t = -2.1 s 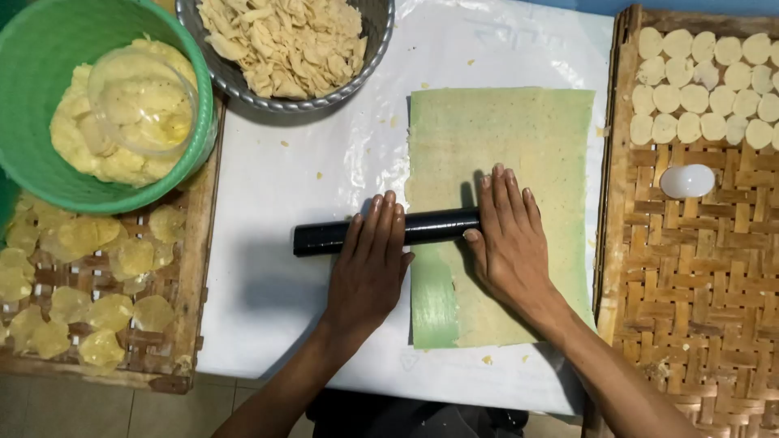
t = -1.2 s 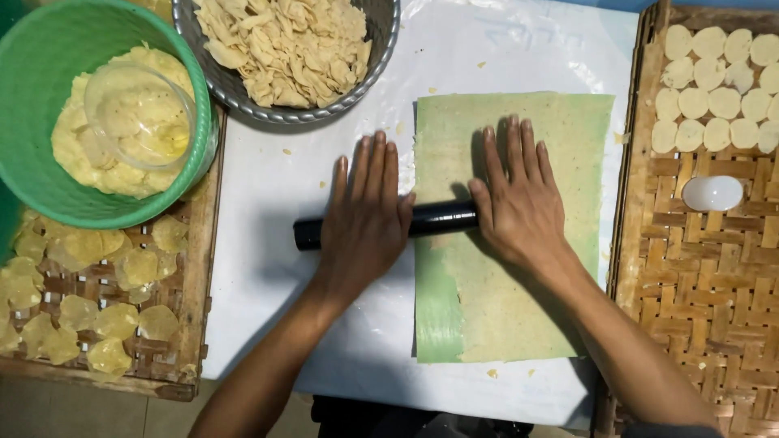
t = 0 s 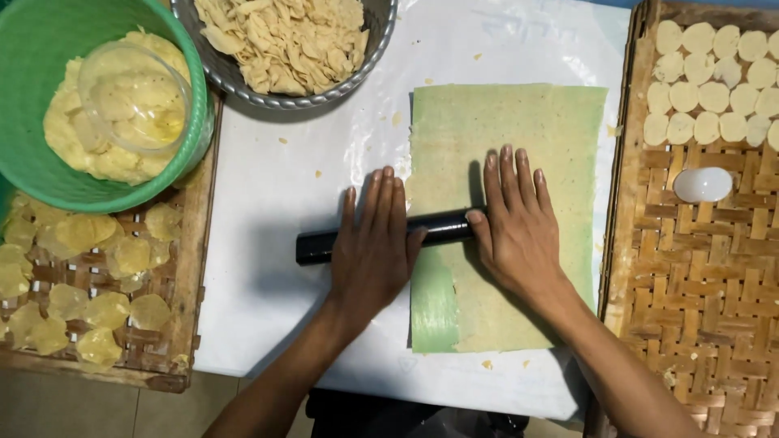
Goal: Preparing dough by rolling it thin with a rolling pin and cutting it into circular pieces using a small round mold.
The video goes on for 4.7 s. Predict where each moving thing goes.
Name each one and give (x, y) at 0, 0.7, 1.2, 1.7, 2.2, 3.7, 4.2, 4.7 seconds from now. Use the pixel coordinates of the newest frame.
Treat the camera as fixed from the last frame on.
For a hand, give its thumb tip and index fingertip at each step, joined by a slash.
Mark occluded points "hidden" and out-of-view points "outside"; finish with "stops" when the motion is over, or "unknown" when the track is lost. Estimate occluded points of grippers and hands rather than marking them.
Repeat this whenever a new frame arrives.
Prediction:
black rolling pin: (417, 231) (409, 203) (418, 216) (430, 242) (444, 256) (384, 133) stops
green sheet covered with thin dough: (505, 218) (505, 218) (505, 218) (505, 218) (505, 218) (505, 218) (533, 233) (529, 237)
left hand: (425, 226)/(399, 178) (424, 171)/(393, 125) (438, 203)/(406, 156) (436, 256)/(416, 207) (430, 287)/(433, 246) (397, 177)/(386, 167) stops
right hand: (466, 209)/(486, 156) (463, 159)/(483, 106) (468, 193)/(490, 138) (472, 255)/(492, 197) (456, 365)/(467, 294) (451, 184)/(448, 150) (451, 164)/(469, 141) (439, 206)/(455, 185)

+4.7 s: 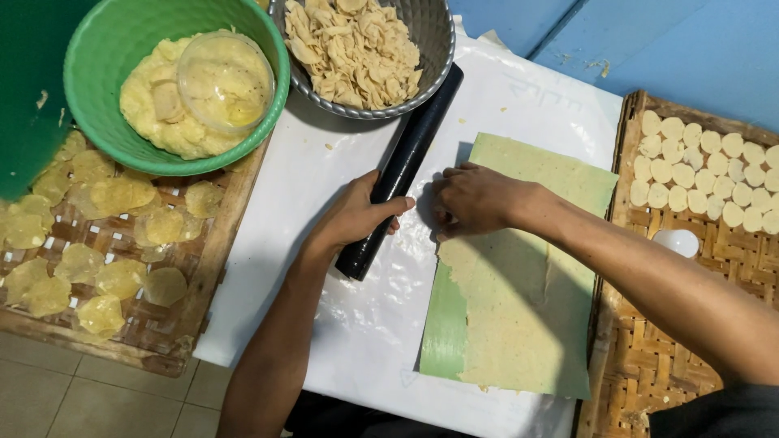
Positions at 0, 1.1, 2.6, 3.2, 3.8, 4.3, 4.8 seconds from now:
black rolling pin: (400, 170) (401, 168) (412, 170) stops
green sheet covered with thin dough: (519, 265) (515, 259) (519, 240) (508, 243) stops
left hand: (408, 205)/(398, 198) (409, 204)/(398, 199) (416, 211)/(412, 196) (421, 203)/(420, 192) (419, 198)/(410, 197) stops
right hand: (439, 239)/(453, 226) (438, 243)/(458, 231) (409, 361)/(413, 284) (460, 306)/(441, 293) (368, 56)/(363, 39) (387, 29)/(378, 32) (401, 62)/(399, 43)

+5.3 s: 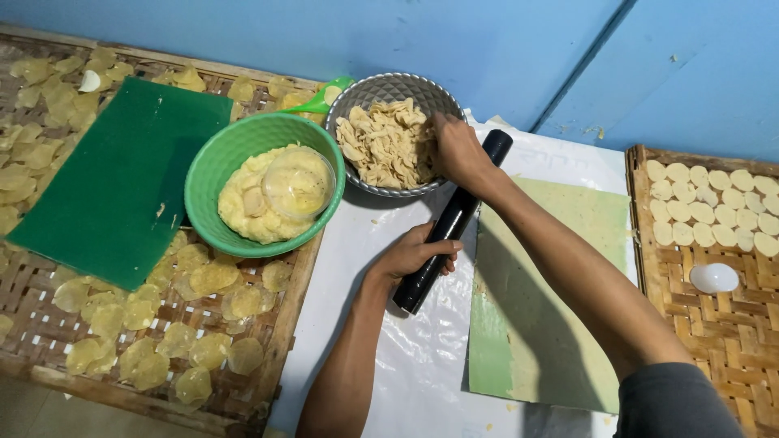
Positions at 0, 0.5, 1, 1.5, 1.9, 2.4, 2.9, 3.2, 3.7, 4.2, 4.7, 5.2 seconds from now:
black rolling pin: (453, 220) (450, 217) (450, 214) (457, 216) (458, 217) (458, 221) (466, 226) (503, 247) (487, 268) (484, 267) (482, 273) (489, 284)
small dough scrap: hidden hidden (460, 185) (490, 303) (484, 297) (483, 300) (493, 296) (493, 296) (495, 303) (492, 303) (495, 304) (486, 298)
left hand: (459, 246)/(451, 246) (455, 243)/(446, 242) (457, 242)/(450, 243) (463, 243)/(455, 244) (462, 246)/(456, 246) (464, 250)/(456, 249) (472, 253)/(462, 253) (490, 276)/(475, 259) (469, 291)/(467, 260) (467, 288)/(464, 258) (465, 294)/(463, 264) (487, 297)/(479, 264)
right hand: (436, 147)/(434, 126) (439, 139)/(447, 135) (465, 192)/(463, 175) (497, 309)/(486, 286) (495, 314)/(485, 299) (486, 305)/(484, 298) (477, 373)/(483, 334) (494, 393)/(478, 368) (511, 310)/(511, 307) (505, 311)/(499, 302) (518, 309)/(512, 301) (517, 262)/(518, 233)

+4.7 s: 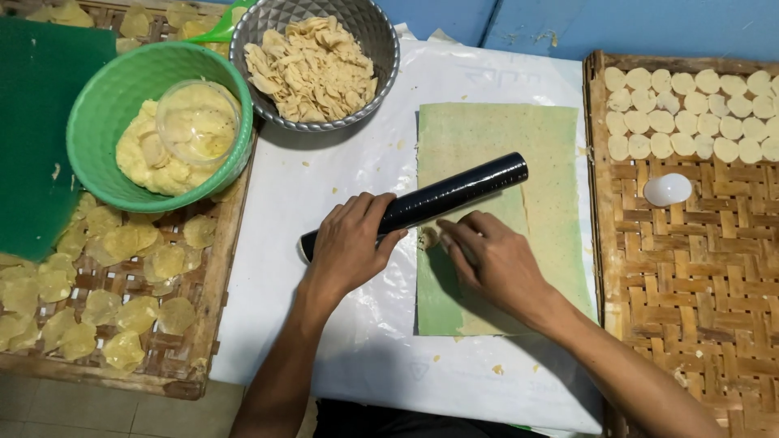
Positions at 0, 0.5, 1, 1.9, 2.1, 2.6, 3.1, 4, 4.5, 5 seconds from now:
black rolling pin: (414, 207) (422, 218) (422, 218) (421, 233) (423, 246) (434, 288) (450, 271) (447, 217) (450, 258) (444, 189)
left hand: (397, 231)/(392, 199) (418, 233)/(410, 197) (420, 227)/(403, 178) (402, 223)/(377, 183) (407, 251)/(384, 207) (403, 338)/(398, 299) (415, 285)/(420, 251) (435, 176)/(406, 135) (432, 276)/(406, 224) (428, 123)/(407, 117)
right hand: (451, 242)/(447, 233) (452, 191)/(454, 158) (445, 192)/(452, 152) (448, 210)/(462, 168) (451, 242)/(464, 196) (454, 345)/(482, 275) (463, 284)/(470, 249) (447, 188)/(466, 152) (451, 273)/(474, 224) (456, 110)/(482, 77)

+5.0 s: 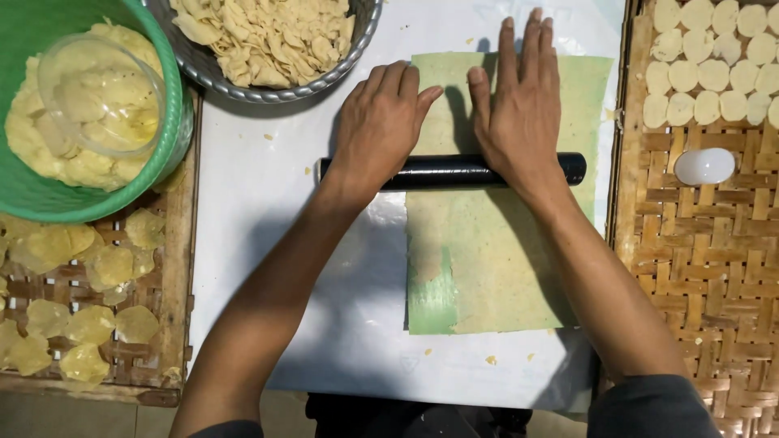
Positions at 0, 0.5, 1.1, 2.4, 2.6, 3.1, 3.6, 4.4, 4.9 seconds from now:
black rolling pin: (453, 172) (460, 259) (458, 235) (460, 255) (462, 214) (460, 264) (466, 197) (460, 198) (469, 198)
green sheet covered with thin dough: (504, 195) (504, 195) (512, 170) (515, 158) stops
left hand: (437, 88)/(410, 78) (443, 279)/(413, 227) (399, 235)/(417, 209) (432, 276)/(403, 218) (428, 161)/(394, 110) (438, 276)/(408, 222) (414, 166)/(404, 151) (405, 162)/(399, 147) (409, 168)/(403, 170)
right hand: (474, 70)/(511, 21) (472, 268)/(500, 216) (452, 305)/(494, 217) (482, 260)/(494, 205) (479, 165)/(504, 119) (474, 273)/(498, 218) (369, 39)/outside outside outside

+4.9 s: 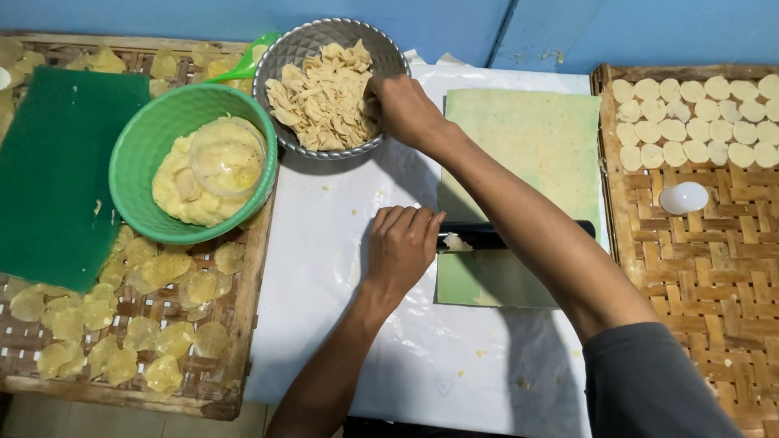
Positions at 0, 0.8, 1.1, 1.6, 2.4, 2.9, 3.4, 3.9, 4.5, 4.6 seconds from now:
black rolling pin: (487, 237) (484, 319) (482, 230) (473, 178) (494, 203) (497, 218) (489, 241) (483, 234) stops
small dough scrap: hidden (365, 100) (429, 104) (474, 243) (469, 254) (471, 254) (468, 257) stops
left hand: (437, 216)/(432, 219) (437, 325)/(442, 310) (419, 259)/(417, 230) (423, 231)/(414, 204) (431, 245)/(430, 215) (434, 252)/(439, 223) (433, 255)/(449, 232) (443, 230)/(432, 199) (456, 237)/(445, 201) (451, 252)/(442, 218)
right hand: (370, 107)/(371, 109) (374, 108)/(367, 93) (429, 111)/(427, 107) (479, 250)/(474, 242) (476, 274)/(468, 266) (482, 270)/(473, 267) (507, 218)/(516, 190) (497, 203)/(505, 173) stops

